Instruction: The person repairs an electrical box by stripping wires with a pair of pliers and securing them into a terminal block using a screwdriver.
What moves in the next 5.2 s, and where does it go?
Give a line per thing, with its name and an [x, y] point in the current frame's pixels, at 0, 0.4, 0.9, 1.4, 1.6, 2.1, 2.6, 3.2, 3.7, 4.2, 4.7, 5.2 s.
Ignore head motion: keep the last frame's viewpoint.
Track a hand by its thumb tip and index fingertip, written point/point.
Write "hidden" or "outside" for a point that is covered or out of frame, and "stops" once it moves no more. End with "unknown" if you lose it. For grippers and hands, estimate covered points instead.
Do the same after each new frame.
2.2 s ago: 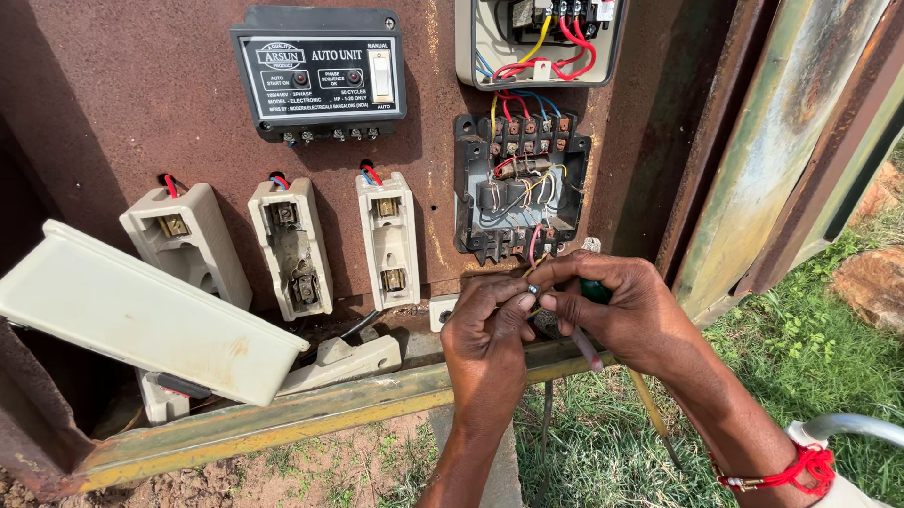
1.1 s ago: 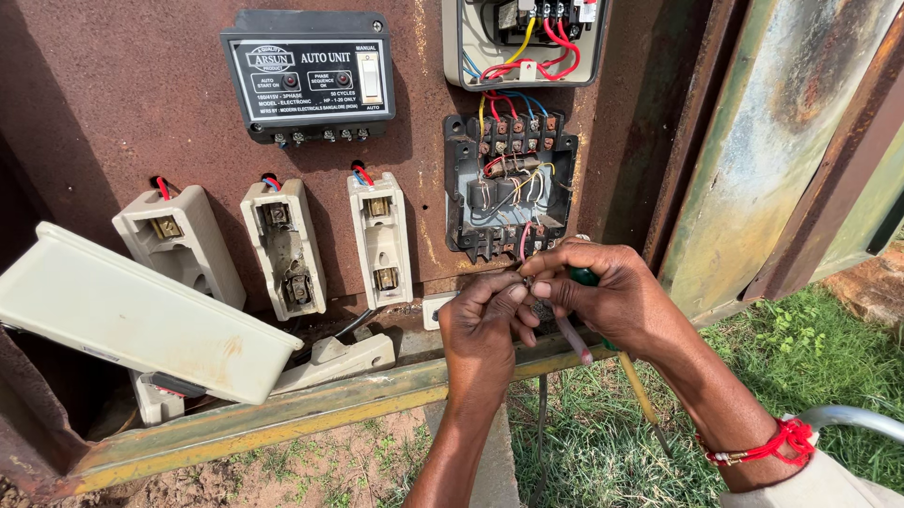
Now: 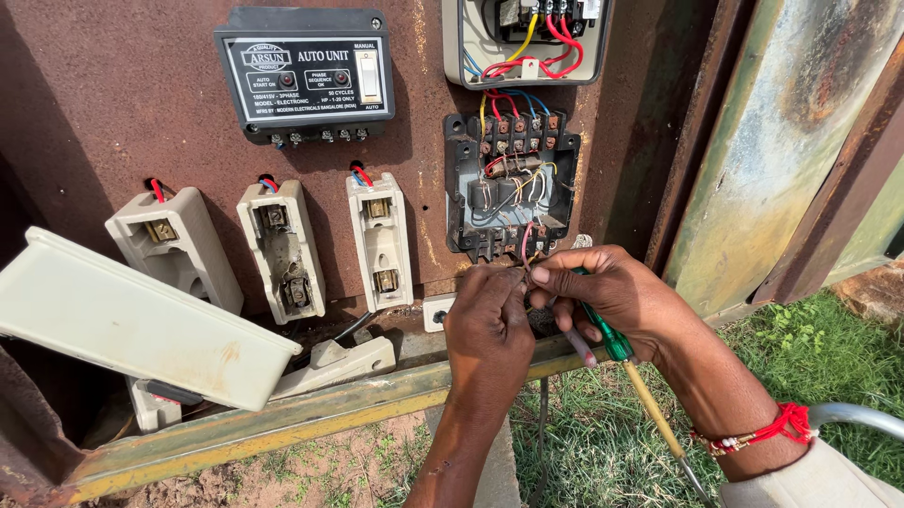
green-handled screwdriver with yellow shaft: [631, 373] [632, 370] [640, 355] [608, 337] [603, 337] [596, 337] [599, 340] [588, 337] [581, 340] [574, 358] [567, 367] [582, 387]
thin yellow wire: [528, 279] [515, 293] [512, 295] [519, 280] [528, 273] [524, 274] [522, 277] [520, 273] [522, 278] hidden hidden hidden
thin blue wire: hidden hidden [460, 308] [501, 268] [515, 262] [511, 260] [506, 261] [509, 255] hidden hidden hidden [515, 271]
left hand: [511, 292]/[524, 269] [497, 286]/[501, 256] [469, 354]/[446, 329] [499, 275]/[505, 273] [519, 266]/[528, 273] [501, 272]/[515, 273] [497, 262]/[513, 264] [502, 268]/[515, 272] [504, 263]/[512, 266] [504, 263]/[514, 257] [504, 257]/[510, 255] [509, 248]/[514, 252]
right hand: [541, 272]/[540, 302] [537, 274]/[540, 295] [532, 281]/[530, 284] [531, 252]/[529, 257] [534, 243]/[530, 248] [531, 247]/[528, 250] [537, 249]/[533, 250] [524, 250]/[517, 256] [527, 250]/[518, 251] [512, 244]/[512, 249] [508, 240]/[521, 250] [513, 247]/[520, 249]

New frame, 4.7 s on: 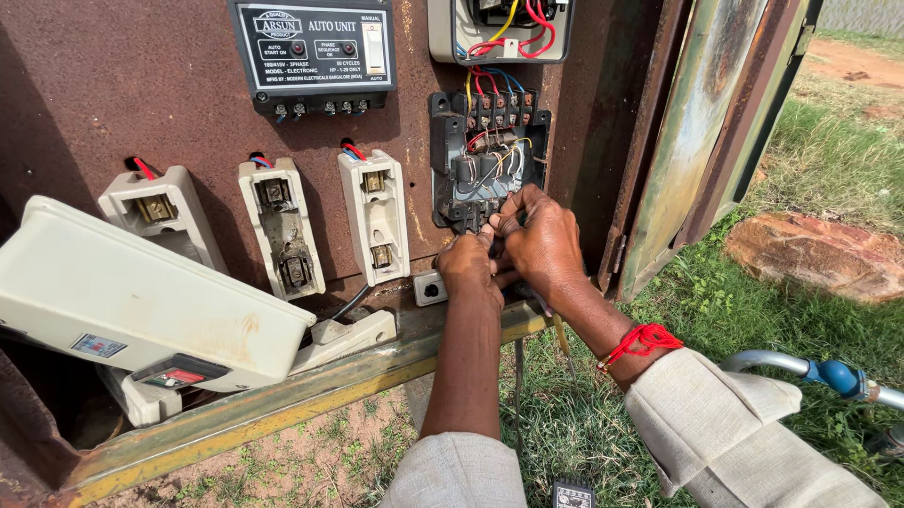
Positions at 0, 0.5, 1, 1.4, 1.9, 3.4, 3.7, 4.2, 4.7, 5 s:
green-handled screwdriver with yellow shaft: [557, 323] [571, 340] [572, 342] [572, 344] hidden [560, 335] [554, 319] [553, 326] hidden hidden
right hand: [494, 212]/[506, 221] [499, 218]/[504, 221] [500, 222]/[505, 227] [498, 225]/[505, 228] [497, 226]/[503, 228] [496, 221]/[501, 223] [496, 220]/[499, 229] [497, 218]/[505, 227] [495, 233]/[498, 215] [496, 230]/[499, 213]

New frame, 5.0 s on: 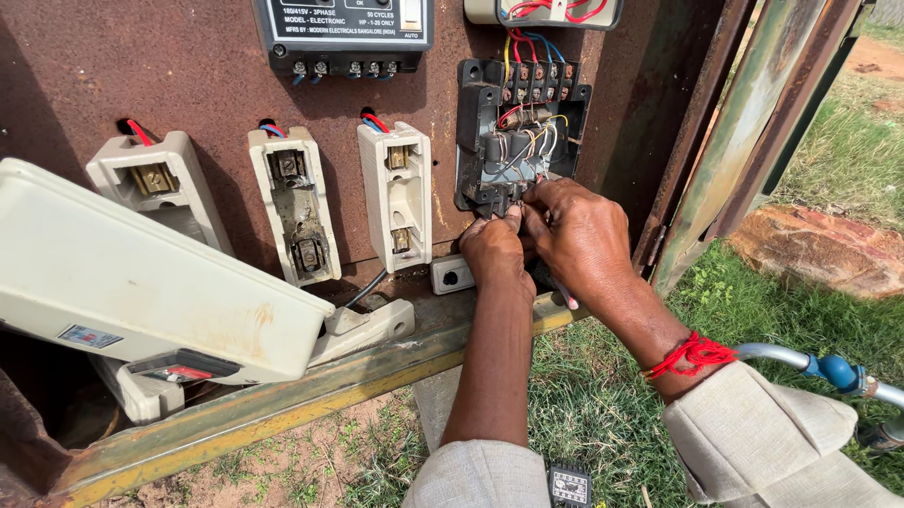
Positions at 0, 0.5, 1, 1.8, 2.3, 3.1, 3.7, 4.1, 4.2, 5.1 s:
left hand: [514, 206]/[514, 207] [515, 208]/[521, 209] [514, 208]/[518, 206] [513, 212]/[517, 212] [513, 216]/[519, 208] [507, 221]/[516, 215] [513, 223]/[520, 214] [510, 226]/[521, 214] [510, 226]/[522, 215] [519, 215]/[523, 210]
right hand: [527, 214]/[532, 196] [529, 208]/[533, 198] [531, 212]/[534, 203] [531, 213]/[535, 205] [531, 214]/[532, 206] [533, 215]/[534, 202] [527, 228]/[535, 210] [527, 225]/[536, 210] [528, 230]/[538, 211] [542, 227]/[538, 203]

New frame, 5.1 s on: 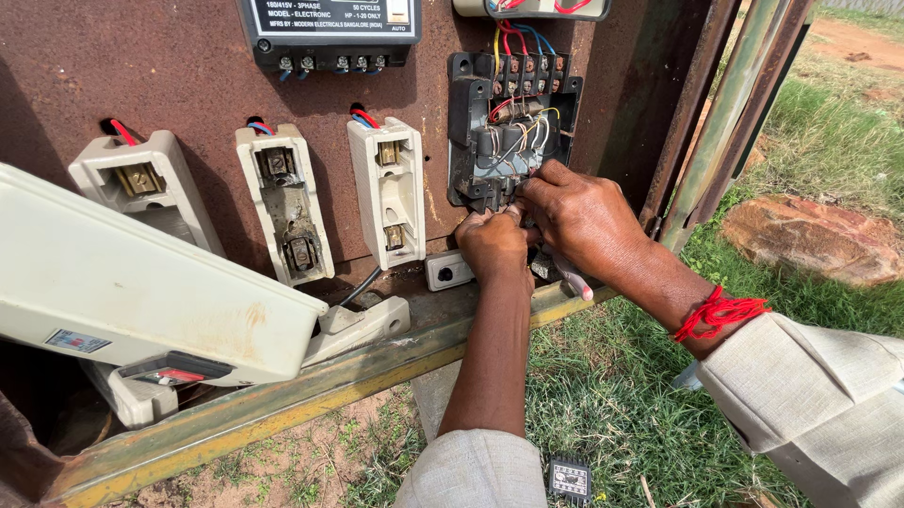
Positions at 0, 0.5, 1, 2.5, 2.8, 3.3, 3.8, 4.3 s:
left hand: [511, 208]/[515, 204] [506, 210]/[503, 205] [502, 220]/[514, 214] [504, 197]/[513, 204] [503, 198]/[512, 209] [504, 209]/[511, 210] [506, 198]/[509, 209] [501, 222]/[497, 213]

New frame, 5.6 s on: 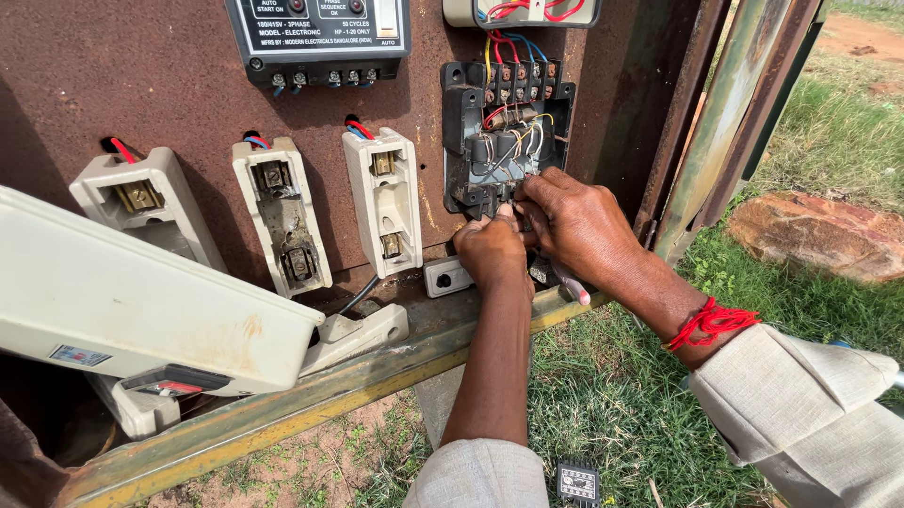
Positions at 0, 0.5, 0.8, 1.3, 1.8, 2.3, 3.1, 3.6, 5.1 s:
green-handled screwdriver with yellow shaft: hidden [638, 227] [606, 224] [602, 269] [637, 235] [628, 229] [629, 229] [614, 237] [598, 232]
left hand: [504, 207]/[507, 213] [497, 212]/[503, 213] [499, 209]/[505, 215] [494, 202]/[498, 211] [491, 204]/[494, 212] [493, 204]/[496, 214] [495, 206]/[501, 215] [491, 208]/[495, 212] [485, 215]/[494, 210]
right hand: [526, 210]/[526, 198] [636, 72]/[638, 93] [700, 86]/[673, 127] [629, 262]/[647, 243] [683, 268]/[700, 239] [665, 255]/[679, 229] [668, 255]/[679, 228] [650, 254]/[673, 246] [614, 259]/[654, 237]

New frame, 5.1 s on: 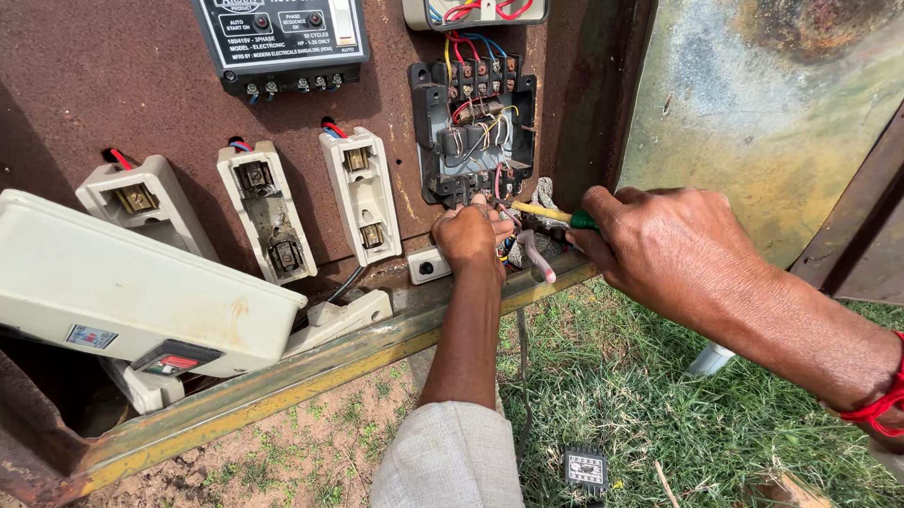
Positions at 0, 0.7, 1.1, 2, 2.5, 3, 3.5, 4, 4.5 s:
right hand: [576, 241]/[615, 219] [583, 237]/[611, 211] [583, 240]/[613, 212] [584, 237]/[616, 233] [576, 244]/[606, 223] [568, 248]/[599, 226] [569, 244]/[596, 219] [571, 250]/[605, 239] [581, 251]/[585, 229]

